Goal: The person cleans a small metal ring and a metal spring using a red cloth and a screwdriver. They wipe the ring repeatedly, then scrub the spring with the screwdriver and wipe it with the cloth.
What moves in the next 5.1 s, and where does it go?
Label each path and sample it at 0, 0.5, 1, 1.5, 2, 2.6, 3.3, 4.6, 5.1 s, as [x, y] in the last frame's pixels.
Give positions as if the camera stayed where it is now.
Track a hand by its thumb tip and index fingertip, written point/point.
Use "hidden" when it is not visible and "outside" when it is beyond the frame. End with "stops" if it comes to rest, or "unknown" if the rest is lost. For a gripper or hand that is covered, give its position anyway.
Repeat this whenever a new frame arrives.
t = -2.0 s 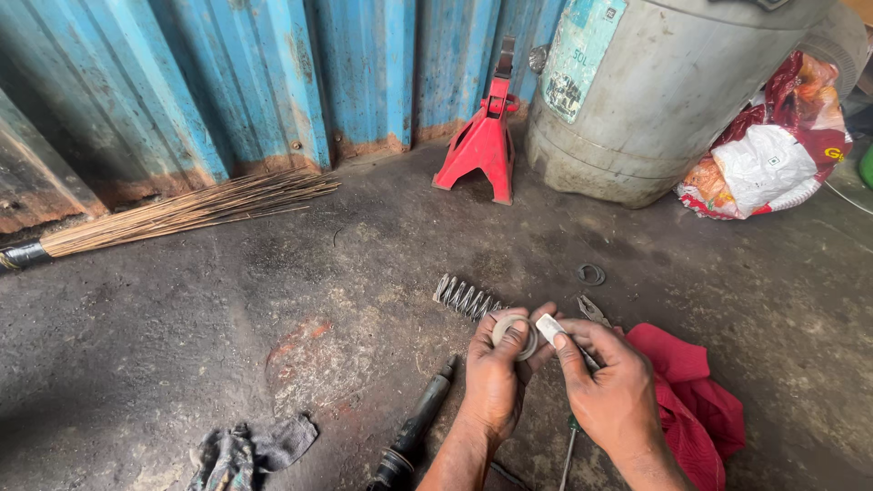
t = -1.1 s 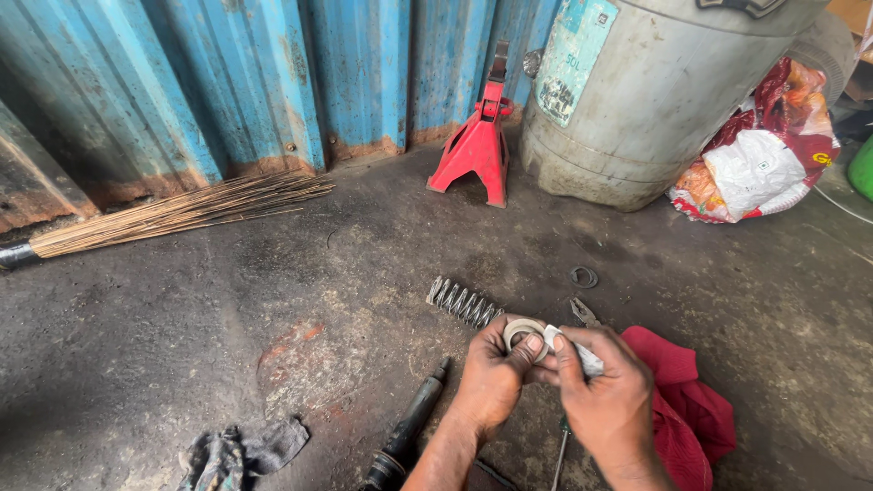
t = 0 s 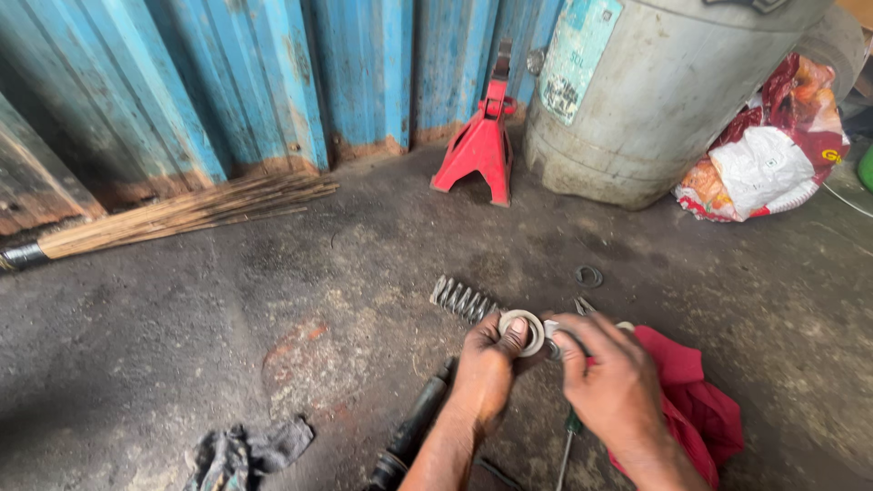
small pale grey ring: [520, 333] [520, 338] [507, 326] [548, 331] [558, 337] [561, 357] [549, 353] [538, 347] [529, 340]
flat metal scraper blade: [554, 330] [538, 323] [550, 328] [574, 325] [579, 323] [575, 331] [569, 341] [551, 329] [554, 335]
left hand: [520, 316]/[537, 316] [518, 323]/[533, 320] [498, 316]/[513, 303] [565, 341]/[569, 319] [572, 344]/[569, 318] [580, 364]/[576, 353] [565, 360]/[560, 364] [552, 350]/[551, 359] [543, 340]/[541, 344]
right hand: [561, 335]/[556, 317] [543, 332]/[543, 315] [554, 340]/[555, 316] [585, 335]/[578, 318] [584, 330]/[579, 319] [569, 350]/[564, 340] [575, 346]/[575, 337] [557, 333]/[559, 325] [553, 341]/[556, 337]

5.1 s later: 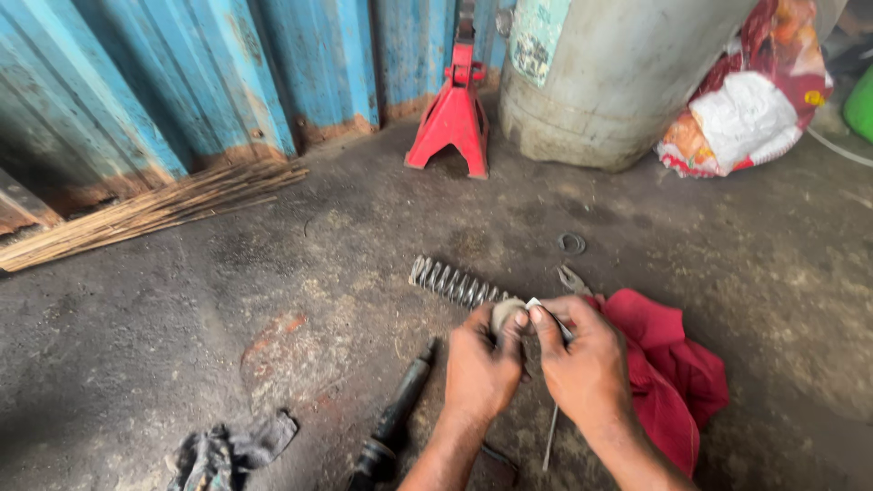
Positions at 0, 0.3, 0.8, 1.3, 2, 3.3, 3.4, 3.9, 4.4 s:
small pale grey ring: [510, 316] [520, 320] [508, 320] [507, 316] [503, 339] [483, 323] [488, 322] [482, 323] [471, 318]
flat metal scraper blade: [537, 308] [545, 310] [533, 310] [526, 306] [521, 311] [504, 318] [507, 313] [501, 321] [492, 333]
left hand: [524, 315]/[524, 319] [537, 324]/[531, 322] [526, 324]/[530, 328] [530, 327]/[530, 327] [503, 310]/[517, 320] [481, 289]/[501, 303] [490, 291]/[507, 307] [484, 294]/[502, 303] [473, 295]/[491, 301]
right hand: [536, 315]/[539, 310] [543, 315]/[548, 310] [541, 315]/[540, 309] [542, 318]/[540, 304] [536, 326]/[531, 311] [518, 316]/[508, 302] [524, 319]/[511, 300] [519, 319]/[508, 305] [511, 327]/[499, 312]

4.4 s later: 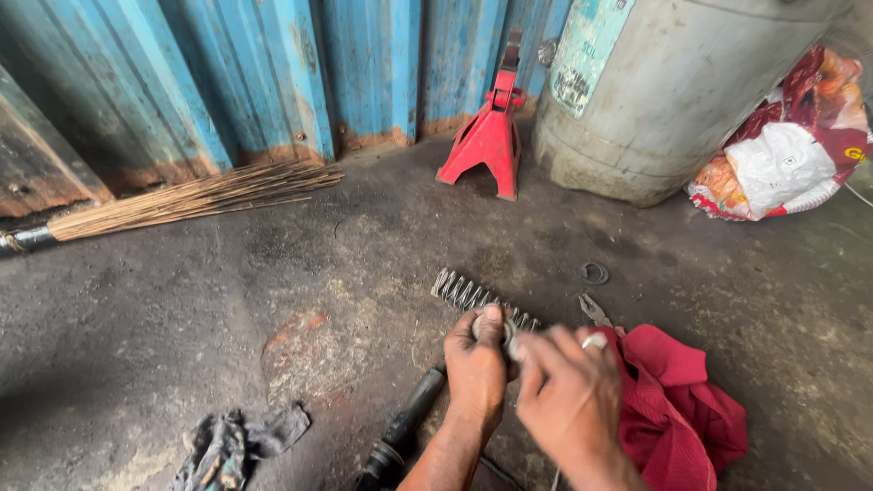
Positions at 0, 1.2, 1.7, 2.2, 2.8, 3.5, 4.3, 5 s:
small pale grey ring: [494, 333] [503, 329] [495, 309] [542, 330] [552, 328] [565, 326] [640, 391] [493, 287]
flat metal scraper blade: [516, 348] [509, 346] hidden hidden hidden [627, 322] hidden hidden
red cloth: [675, 405] [675, 405] [667, 400] [551, 356] [573, 322] [580, 339] [490, 369] [515, 371]
left hand: [498, 310]/[514, 318] [499, 298]/[523, 313] [493, 298]/[501, 282] [547, 343]/[544, 332] [546, 346]/[537, 335] [570, 347]/[575, 314] [624, 397]/[630, 378] [493, 284]/[499, 279]
right hand: [535, 344]/[524, 328] [533, 343]/[529, 336] [610, 393]/[656, 380] [560, 332]/[573, 334] [559, 337]/[563, 328] [594, 323]/[579, 302] [604, 329]/[580, 321] [528, 419]/[527, 407]

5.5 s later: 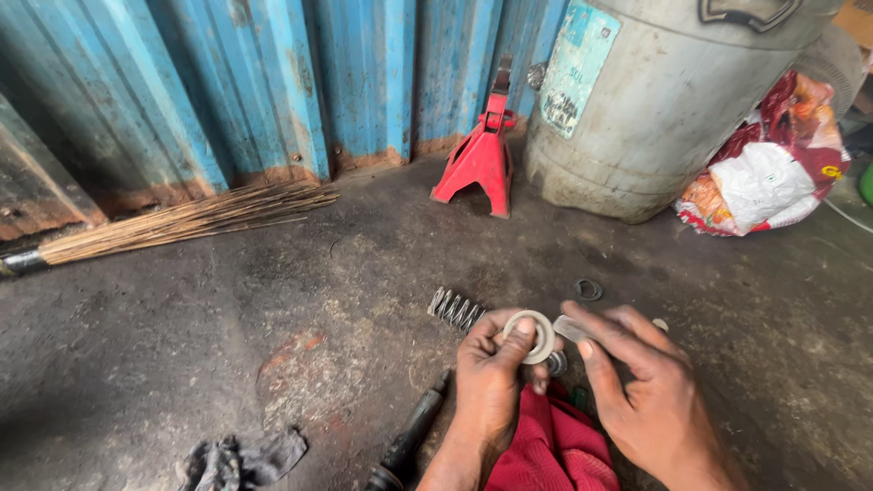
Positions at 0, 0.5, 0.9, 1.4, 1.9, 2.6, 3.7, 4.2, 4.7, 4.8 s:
small pale grey ring: [528, 337] [522, 340] [494, 332] [528, 350] [505, 333] [523, 335] [496, 354] [484, 340] [488, 354] [481, 352]
flat metal scraper blade: [570, 330] [553, 333] [533, 350] [542, 330] [536, 335] hidden [515, 342] [519, 351] [506, 344] [501, 350]
left hand: [525, 318]/[533, 316] [532, 328]/[532, 313] [499, 319]/[499, 305] [535, 338]/[537, 327] [509, 319]/[512, 308] [527, 327]/[513, 322] [500, 335]/[495, 333] [479, 322]/[478, 321] [484, 336]/[489, 326] [477, 337]/[483, 328]
right hand: [595, 356]/[578, 315] [575, 353]/[555, 322] [537, 355]/[534, 326] [560, 338]/[548, 320] [547, 346]/[547, 326] [556, 336]/[555, 319] [520, 348]/[519, 335] [512, 353]/[512, 329] [520, 351]/[516, 327] [514, 363]/[510, 341]

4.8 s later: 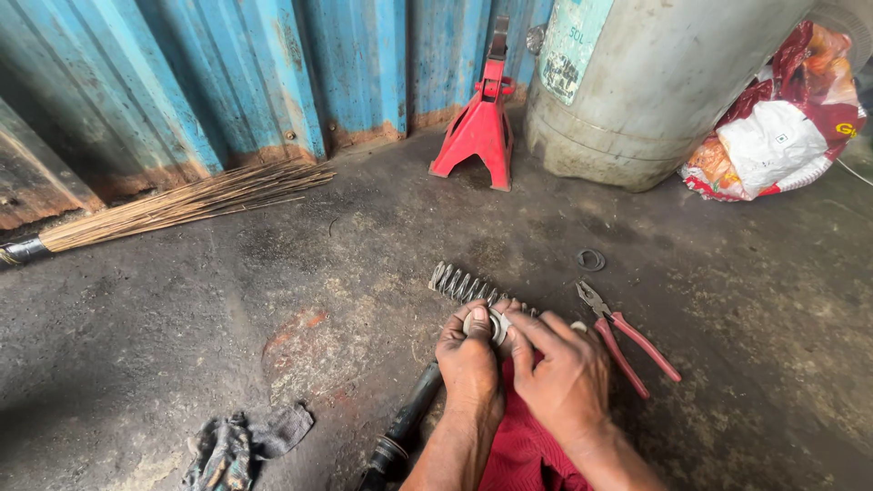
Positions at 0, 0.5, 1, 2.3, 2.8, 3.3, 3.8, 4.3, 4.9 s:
small pale grey ring: [484, 326] [496, 317] [513, 329] [481, 317] [507, 319] [511, 320] [528, 324] [508, 325] [509, 322]
flat metal scraper blade: [503, 323] [518, 317] [549, 308] hidden hidden [644, 332] [556, 312] [530, 324] [534, 312]
left hand: [479, 311]/[485, 303] [484, 304]/[490, 294] [511, 311]/[520, 306] [486, 302]/[488, 296] [539, 310]/[519, 295] [538, 313]/[522, 297] [523, 304]/[538, 301] [496, 309]/[509, 300] [502, 303]/[512, 295]
right hand: [516, 336]/[512, 313] [519, 330]/[519, 315] [552, 310]/[550, 299] [523, 349]/[525, 335] [560, 357]/[588, 298] [587, 331]/[633, 251] [566, 312]/[569, 303] [536, 335]/[539, 324] [537, 320]/[542, 312]

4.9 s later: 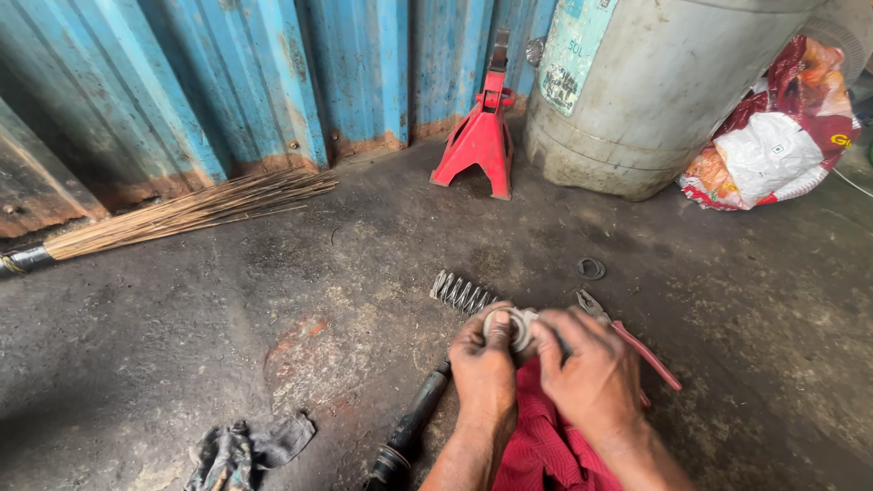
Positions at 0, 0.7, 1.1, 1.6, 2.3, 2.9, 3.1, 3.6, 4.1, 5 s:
small pale grey ring: [506, 330] [534, 349] [520, 340] [531, 349] [524, 333] [514, 323] [522, 327] [515, 329] [510, 326] [537, 323]
flat metal scraper blade: [531, 319] [535, 318] [539, 323] [537, 317] [565, 311] [540, 315] [544, 314] [537, 317] [534, 318] [553, 305]
left hand: [499, 311]/[509, 303] [534, 327]/[545, 326] [524, 324]/[537, 323] [529, 318]/[542, 320] [516, 313]/[535, 312] [512, 307]/[526, 305] [515, 309]/[528, 305] [511, 311]/[524, 308] [502, 310]/[514, 305] [519, 311]/[528, 301]
right hand: [534, 327]/[539, 320] [550, 321]/[548, 314] [556, 325]/[555, 316] [551, 322]/[552, 315] [571, 311]/[567, 303] [557, 328]/[550, 309] [553, 325]/[546, 311] [552, 328]/[543, 310] [547, 331]/[541, 315] [559, 321]/[556, 311]

